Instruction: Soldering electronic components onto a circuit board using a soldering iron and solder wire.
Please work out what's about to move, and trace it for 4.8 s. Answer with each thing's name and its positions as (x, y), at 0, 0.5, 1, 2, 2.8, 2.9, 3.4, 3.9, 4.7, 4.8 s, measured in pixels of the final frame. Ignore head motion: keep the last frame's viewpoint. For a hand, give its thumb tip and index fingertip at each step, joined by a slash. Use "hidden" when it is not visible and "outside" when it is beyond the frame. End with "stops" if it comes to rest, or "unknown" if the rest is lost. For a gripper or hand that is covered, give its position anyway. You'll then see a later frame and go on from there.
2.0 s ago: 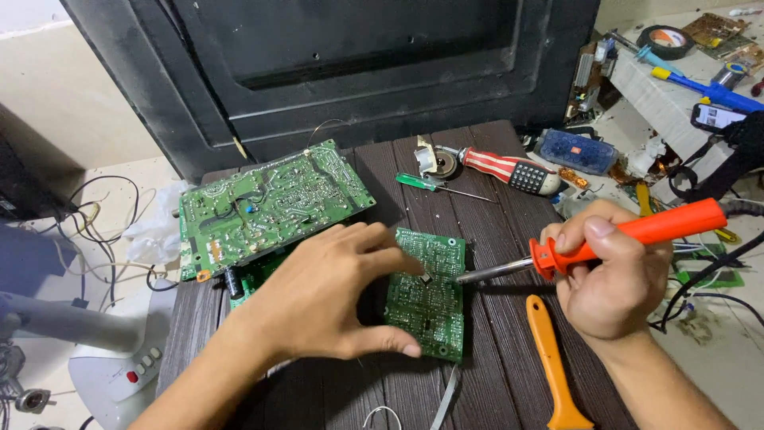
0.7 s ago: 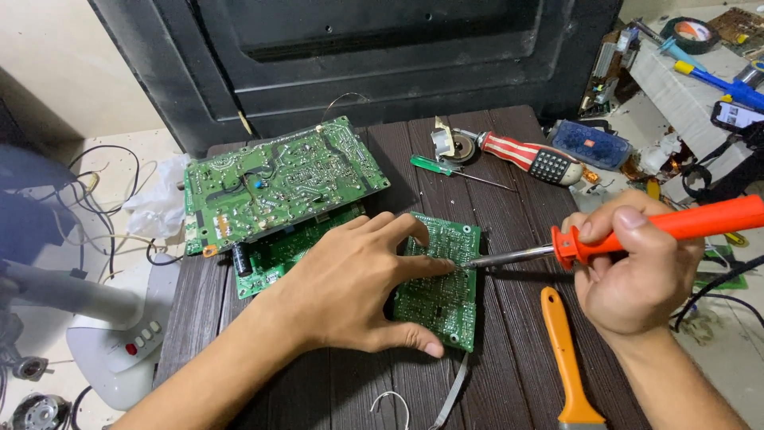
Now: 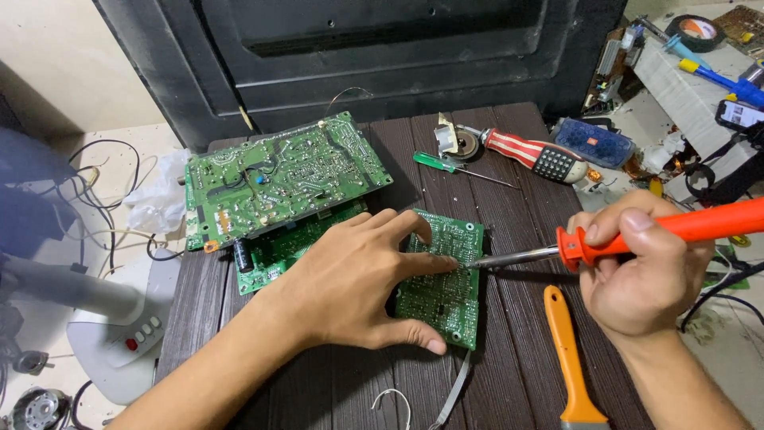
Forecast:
green solder wire spool: hidden hidden hidden (376, 284) (440, 229) (444, 232) stops
left hand: (445, 359)/(448, 263) (447, 356)/(449, 263) (444, 358)/(448, 263) (368, 308)/(385, 275) (444, 241)/(447, 200) (448, 243)/(450, 203) (449, 245)/(447, 207) (448, 241)/(447, 224) (443, 246)/(444, 229) (443, 246)/(444, 230)

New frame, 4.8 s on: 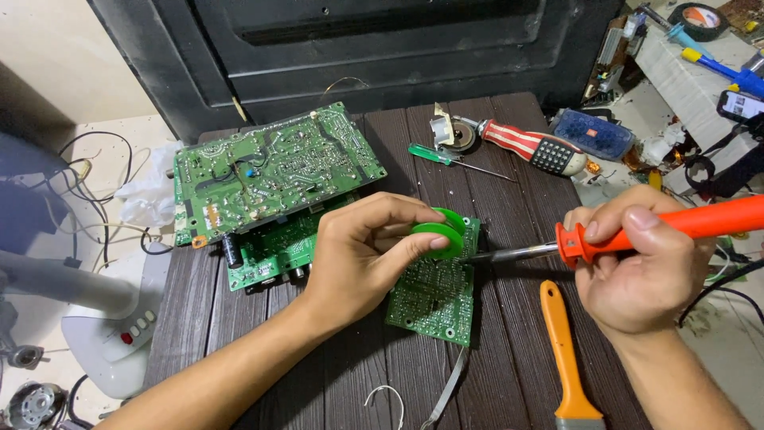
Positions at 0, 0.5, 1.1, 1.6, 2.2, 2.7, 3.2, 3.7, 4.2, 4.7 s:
green solder wire spool: (439, 234) (439, 234) (439, 235) (438, 237) (436, 243) (410, 238) (361, 255) hidden hidden hidden
left hand: (439, 243)/(440, 226) (439, 242)/(440, 225) (438, 242)/(440, 227) (438, 244)/(437, 231) (442, 248)/(440, 236) (419, 234)/(418, 221) (379, 266)/(372, 260) (412, 286)/(416, 256) (414, 350)/(438, 265) (420, 349)/(441, 263)

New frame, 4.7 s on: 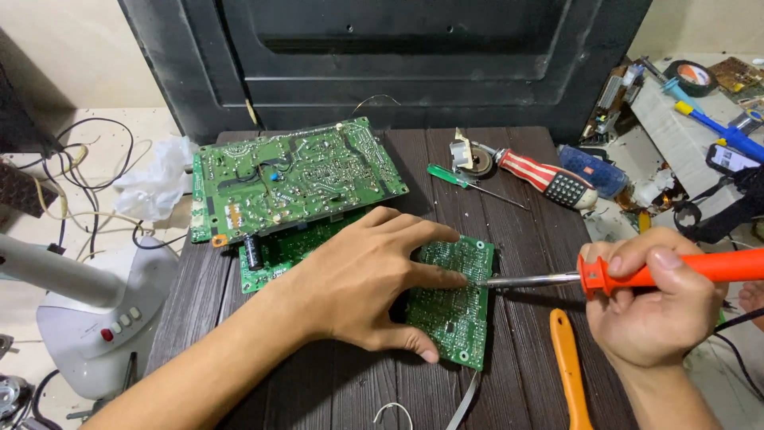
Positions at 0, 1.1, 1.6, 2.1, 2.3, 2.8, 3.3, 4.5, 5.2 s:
orange-handled soldering iron: (624, 274) (624, 277) (619, 275) (624, 276) (621, 276) (620, 275) (622, 277) (626, 271) (646, 269)
right hand: (664, 260)/(633, 281) (667, 258)/(633, 282) (656, 259)/(626, 283) (665, 260)/(634, 284) (663, 258)/(630, 283) (660, 258)/(627, 281) (663, 258)/(629, 282) (670, 253)/(637, 276) (700, 254)/(657, 270)

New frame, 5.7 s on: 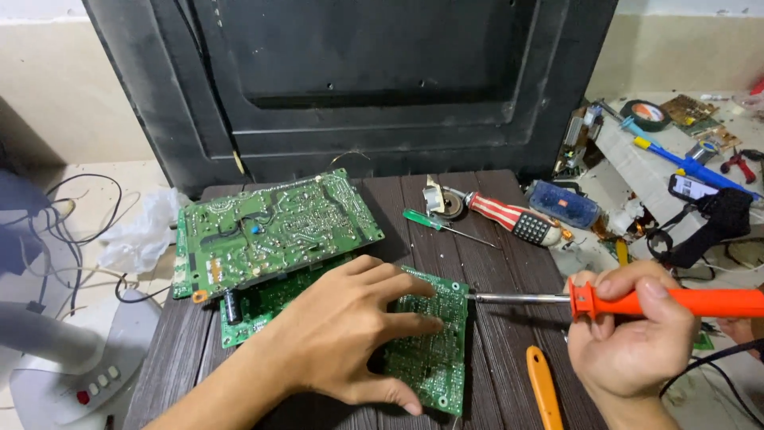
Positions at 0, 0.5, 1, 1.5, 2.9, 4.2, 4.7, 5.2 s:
orange-handled soldering iron: (615, 301) (598, 309) (587, 310) (589, 310) (587, 305) (588, 312) (586, 312) (602, 312)
right hand: (656, 286)/(622, 300) (624, 295)/(597, 315) (608, 293)/(582, 313) (610, 294)/(586, 315) (610, 291)/(584, 311) (621, 295)/(592, 316) (618, 295)/(590, 316) (644, 299)/(610, 318)

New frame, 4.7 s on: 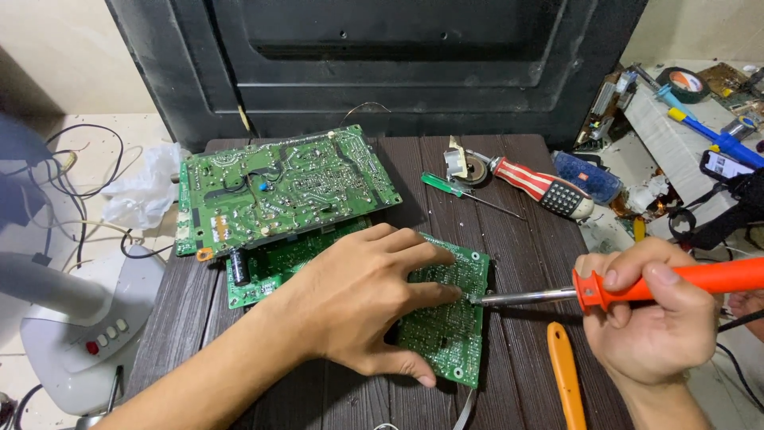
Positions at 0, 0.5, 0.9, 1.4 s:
orange-handled soldering iron: (621, 288) (639, 289) (656, 271) (623, 332)
left hand: (437, 389)/(451, 289) (439, 389)/(451, 290) (434, 306)/(430, 295) (616, 347)/(542, 358)
right hand: (660, 272)/(625, 292) (691, 276)/(648, 295) (702, 268)/(665, 264) (625, 332)/(600, 306)

